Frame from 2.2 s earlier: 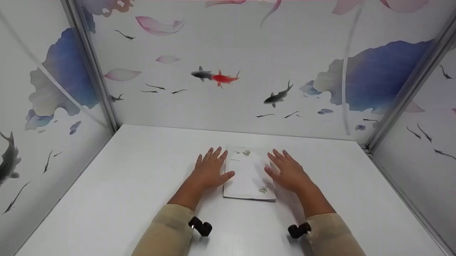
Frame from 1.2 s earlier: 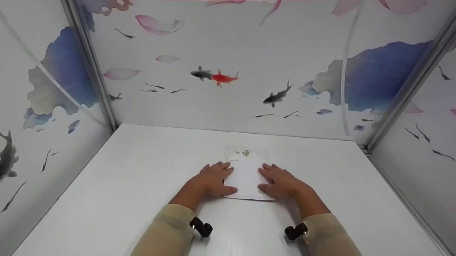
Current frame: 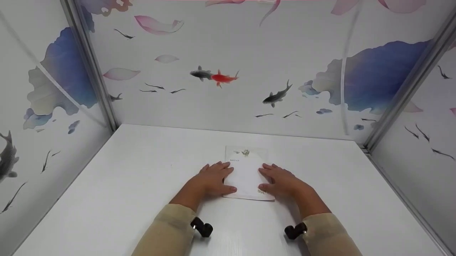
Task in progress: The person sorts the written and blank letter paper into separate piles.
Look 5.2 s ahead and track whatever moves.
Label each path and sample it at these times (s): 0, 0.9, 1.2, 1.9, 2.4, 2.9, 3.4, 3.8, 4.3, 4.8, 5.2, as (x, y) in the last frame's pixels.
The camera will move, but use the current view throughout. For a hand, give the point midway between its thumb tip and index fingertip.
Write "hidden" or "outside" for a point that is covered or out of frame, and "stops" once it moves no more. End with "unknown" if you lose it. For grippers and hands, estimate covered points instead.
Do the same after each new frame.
written letter paper with floral corners: (247, 173) (248, 172) (248, 172) (245, 170) (245, 167) (226, 161) (193, 164) (181, 165) (180, 169) stops
left hand: (238, 178) (238, 177) (238, 177) (228, 164) (226, 164) (208, 158) (177, 160) (165, 162) (163, 164) (169, 158) (194, 158)

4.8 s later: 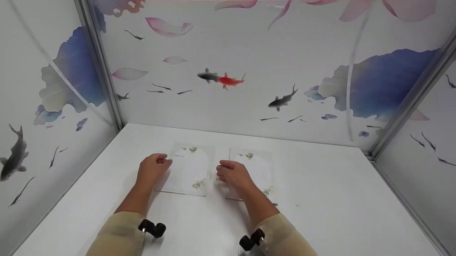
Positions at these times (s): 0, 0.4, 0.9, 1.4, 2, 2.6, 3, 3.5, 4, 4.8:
left hand: (174, 158) (199, 159) (229, 160) (241, 161) (242, 172) unknown
right hand: (222, 165) (245, 161) (272, 161) (281, 162) (272, 175) (267, 189) (268, 189) (268, 186) (268, 186) (274, 178)

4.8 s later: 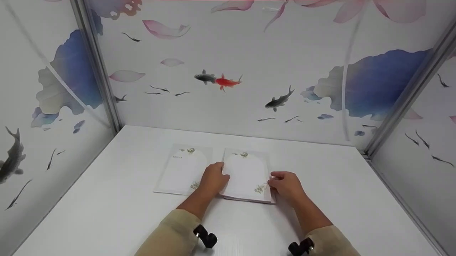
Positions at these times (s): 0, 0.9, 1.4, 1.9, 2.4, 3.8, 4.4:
blank letter paper with floral corners: (247, 174) (250, 174) (262, 172) (293, 174) (307, 180) stops
left hand: (229, 169) (231, 171) (245, 168) (272, 171) (286, 178) (281, 174) (246, 163)
right hand: (272, 177) (273, 180) (288, 175) (317, 180) (333, 185) (318, 173) (285, 165)

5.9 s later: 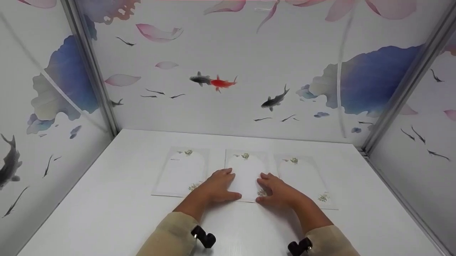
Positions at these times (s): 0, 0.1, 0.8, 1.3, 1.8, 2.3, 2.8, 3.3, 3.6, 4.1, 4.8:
blank letter paper with floral corners: (247, 175) (247, 175) (247, 174) (247, 174) (248, 175) (249, 177) (249, 177) (262, 174) (279, 173) (305, 181) (309, 182)
left hand: (241, 184) (241, 184) (239, 181) (235, 177) (236, 174) (232, 174) (232, 172) (244, 167) (257, 169) (283, 177) (289, 182)
right hand: (259, 189) (260, 189) (262, 185) (266, 182) (267, 179) (271, 180) (273, 177) (287, 172) (305, 174) (329, 180) (331, 183)

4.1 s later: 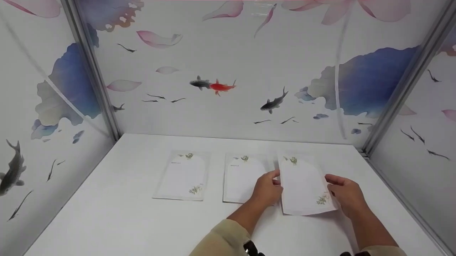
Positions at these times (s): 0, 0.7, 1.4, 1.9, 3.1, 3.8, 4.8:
left hand: (283, 179) (289, 184) (282, 176) (251, 167) (236, 179) (239, 189) (237, 186)
right hand: (329, 181) (331, 184) (313, 174) (288, 168) (265, 185) (264, 192) (264, 190)

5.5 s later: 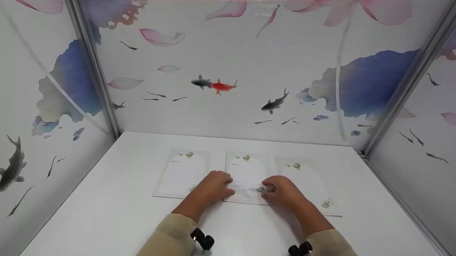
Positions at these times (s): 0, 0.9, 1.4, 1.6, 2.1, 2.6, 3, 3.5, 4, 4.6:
written letter paper with floral corners: (249, 176) (249, 175) (249, 173) (248, 172) (228, 169) (201, 170) (186, 171) (182, 174) stops
left hand: (237, 186) (232, 172) (231, 172) (229, 171) (210, 167) (183, 168) (167, 171) (164, 171) (184, 164) (216, 164)
right hand: (265, 189) (274, 177) (275, 177) (273, 176) (255, 173) (227, 174) (213, 176) (211, 177) (227, 169) (257, 169)

